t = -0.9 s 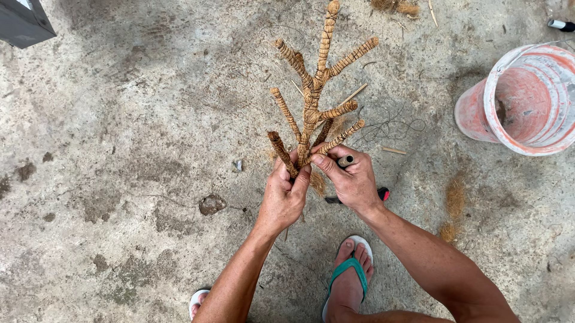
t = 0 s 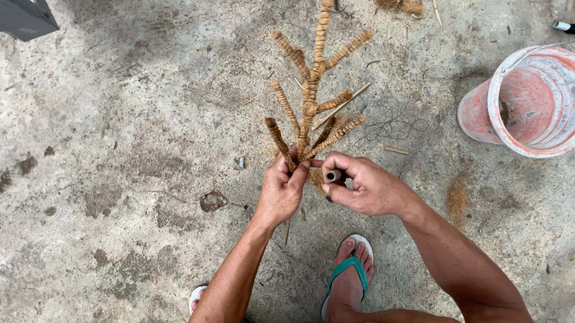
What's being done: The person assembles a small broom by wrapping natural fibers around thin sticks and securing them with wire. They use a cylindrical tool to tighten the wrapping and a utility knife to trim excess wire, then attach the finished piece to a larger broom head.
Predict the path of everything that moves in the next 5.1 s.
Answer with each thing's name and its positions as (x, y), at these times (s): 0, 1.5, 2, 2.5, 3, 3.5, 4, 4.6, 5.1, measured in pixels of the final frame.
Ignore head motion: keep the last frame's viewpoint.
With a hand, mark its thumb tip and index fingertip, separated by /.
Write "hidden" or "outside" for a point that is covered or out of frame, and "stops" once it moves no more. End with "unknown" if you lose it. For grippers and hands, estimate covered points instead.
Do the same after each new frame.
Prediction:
fiber-wrapped branched stick: (309, 108) (329, 121) (336, 132) (336, 172) (354, 202) (324, 131) (284, 111) (297, 115) (292, 109)
cylindrical tube spool with black wire: (334, 176) (347, 139) (343, 146) (355, 136) (356, 115) (374, 118) (353, 183) (348, 209) (353, 202)
left hand: (306, 164)/(312, 156) (311, 182)/(314, 171) (306, 188)/(306, 186) (299, 200)/(312, 178) (298, 215)/(324, 198) (293, 183)/(294, 153) (285, 172)/(276, 145) (286, 162)/(278, 156) (281, 157)/(276, 150)
right hand: (326, 190)/(331, 185) (343, 157)/(328, 149) (343, 166)/(341, 160) (348, 156)/(350, 148) (366, 130)/(359, 132) (363, 130)/(362, 129) (336, 184)/(331, 181) (329, 206)/(327, 196) (335, 197)/(330, 187)

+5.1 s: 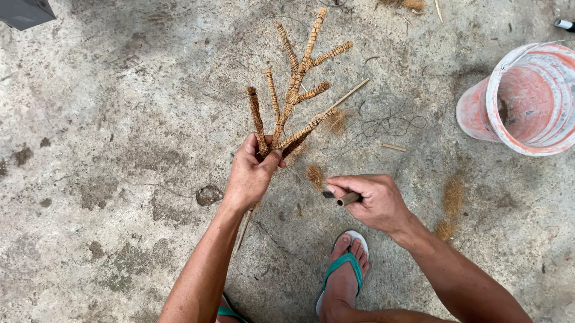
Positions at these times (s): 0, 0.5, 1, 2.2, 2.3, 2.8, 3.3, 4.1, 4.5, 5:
fiber-wrapped branched stick: (289, 104) (286, 104) (289, 105) (289, 104) (288, 100) (301, 108) (329, 177) (347, 184) (348, 180) (279, 105)
cylindrical tube spool with black wire: (349, 198) (334, 205) (339, 202) (336, 215) (332, 220) (340, 234) (365, 134) (348, 145) (329, 147) (356, 153)
left hand: (277, 153)/(273, 145) (273, 147)/(269, 145) (275, 149)/(270, 151) (271, 148)/(267, 152) (270, 149)/(267, 153) (273, 156)/(270, 156) (285, 193)/(282, 190) (302, 201)/(306, 183) (305, 199)/(311, 189) (271, 153)/(269, 144)
right hand: (332, 193)/(327, 183) (328, 196)/(318, 186) (332, 196)/(320, 182) (326, 204)/(318, 194) (333, 203)/(317, 197) (324, 205)/(317, 202) (350, 139)/(352, 139) (335, 166)/(331, 162) (318, 161)/(316, 159) (337, 150)/(334, 147)

